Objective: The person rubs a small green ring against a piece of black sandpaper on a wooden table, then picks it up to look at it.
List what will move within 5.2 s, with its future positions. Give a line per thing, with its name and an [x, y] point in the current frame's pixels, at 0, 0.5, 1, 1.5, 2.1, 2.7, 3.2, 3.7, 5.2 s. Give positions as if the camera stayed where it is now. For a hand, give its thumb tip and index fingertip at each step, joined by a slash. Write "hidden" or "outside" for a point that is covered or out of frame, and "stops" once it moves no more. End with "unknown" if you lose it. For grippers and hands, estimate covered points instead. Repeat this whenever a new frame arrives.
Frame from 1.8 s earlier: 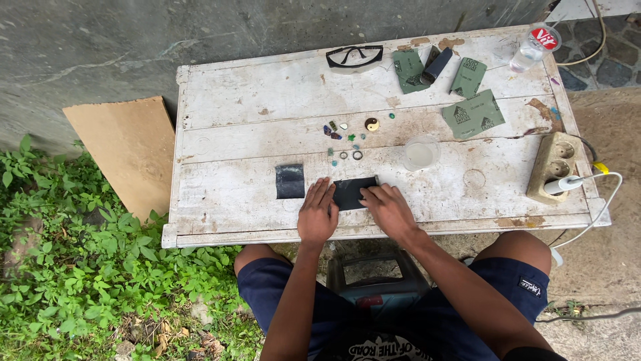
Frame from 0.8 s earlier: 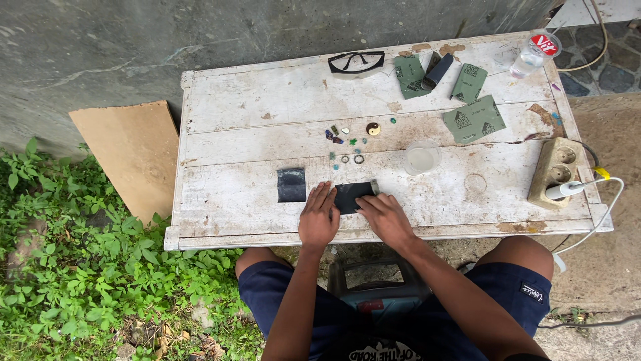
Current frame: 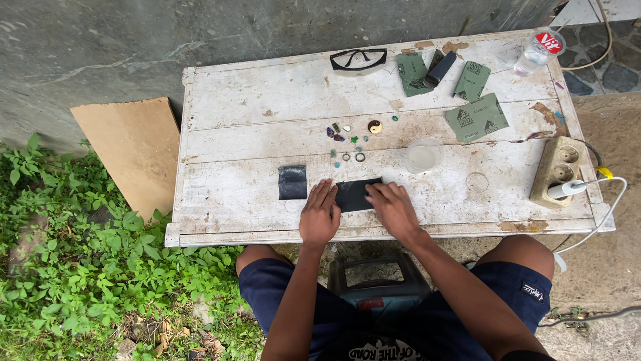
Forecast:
right hand: [367, 198]/[365, 187] [364, 199]/[365, 187] [364, 200]/[365, 190] [367, 202]/[368, 193] [366, 195]/[367, 186] [368, 194]/[372, 186] [364, 199]/[363, 192] [359, 202]/[358, 192] [357, 205]/[358, 198]

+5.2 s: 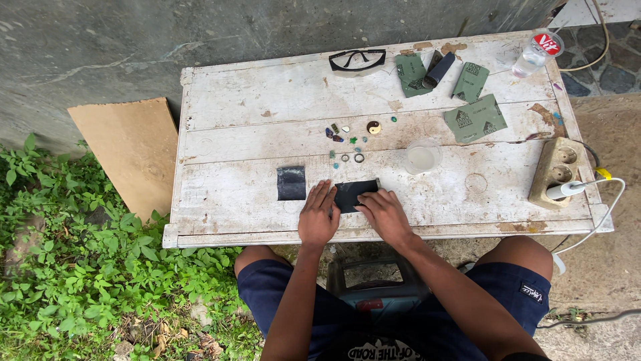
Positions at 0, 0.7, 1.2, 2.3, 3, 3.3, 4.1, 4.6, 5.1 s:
small green ring: [360, 204] [359, 201] [373, 190] [360, 203] [371, 195] [369, 197] [362, 204] [367, 194] [360, 203]
right hand: [356, 206]/[357, 199] [359, 205]/[357, 195] [371, 192]/[372, 182] [358, 204]/[357, 197] [367, 198]/[367, 189] [365, 200]/[366, 190] [360, 207]/[359, 198] [365, 197]/[365, 188] [359, 208]/[358, 199]

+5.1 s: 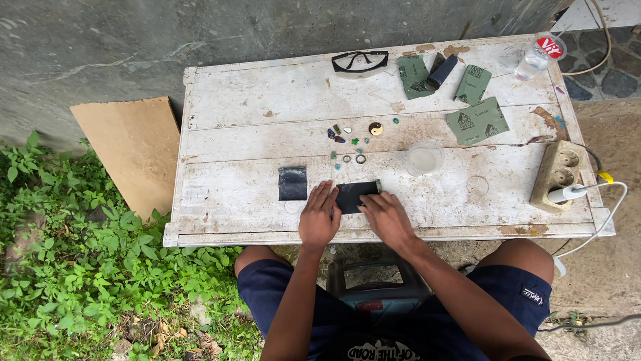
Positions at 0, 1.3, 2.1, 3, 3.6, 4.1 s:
small green ring: [362, 205] [367, 206] [371, 198] [362, 203] [358, 207] [373, 194]
right hand: [360, 209]/[359, 200] [363, 210]/[365, 201] [368, 201]/[369, 193] [359, 206]/[360, 197] [358, 211]/[356, 201] [370, 197]/[372, 188]

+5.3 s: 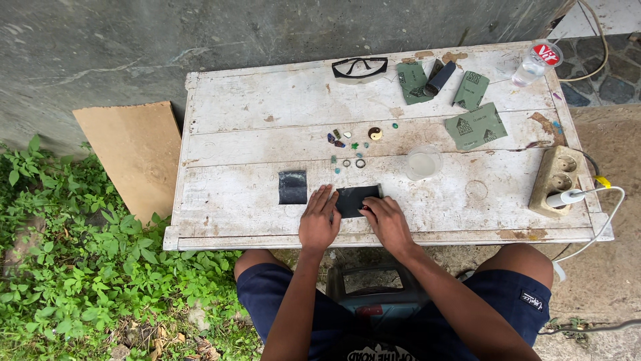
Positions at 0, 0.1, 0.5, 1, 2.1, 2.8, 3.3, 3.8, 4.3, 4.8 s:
small green ring: [365, 208] [367, 205] [373, 197] [362, 209] [370, 195] [369, 198] [372, 198] [361, 209] [372, 198] [360, 207]
right hand: [360, 211]/[361, 203] [362, 210]/[364, 201] [370, 201]/[369, 192] [362, 212]/[359, 205] [368, 199]/[368, 191] [366, 202]/[366, 192] [369, 202]/[368, 193] [360, 213]/[358, 204] [369, 201]/[370, 192] [361, 211]/[359, 203]

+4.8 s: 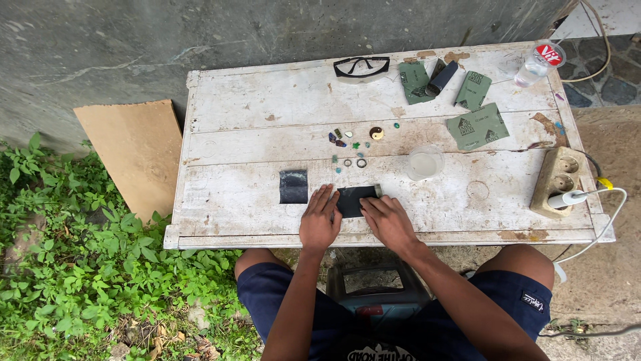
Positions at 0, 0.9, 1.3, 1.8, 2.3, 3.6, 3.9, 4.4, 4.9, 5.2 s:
right hand: [363, 211]/[360, 202] [363, 205]/[362, 196] [362, 209]/[361, 199] [368, 204]/[371, 195] [366, 208]/[366, 200] [364, 205]/[365, 197] [362, 207]/[363, 198] [369, 203]/[369, 195] [367, 209]/[367, 199] [364, 212]/[362, 203]

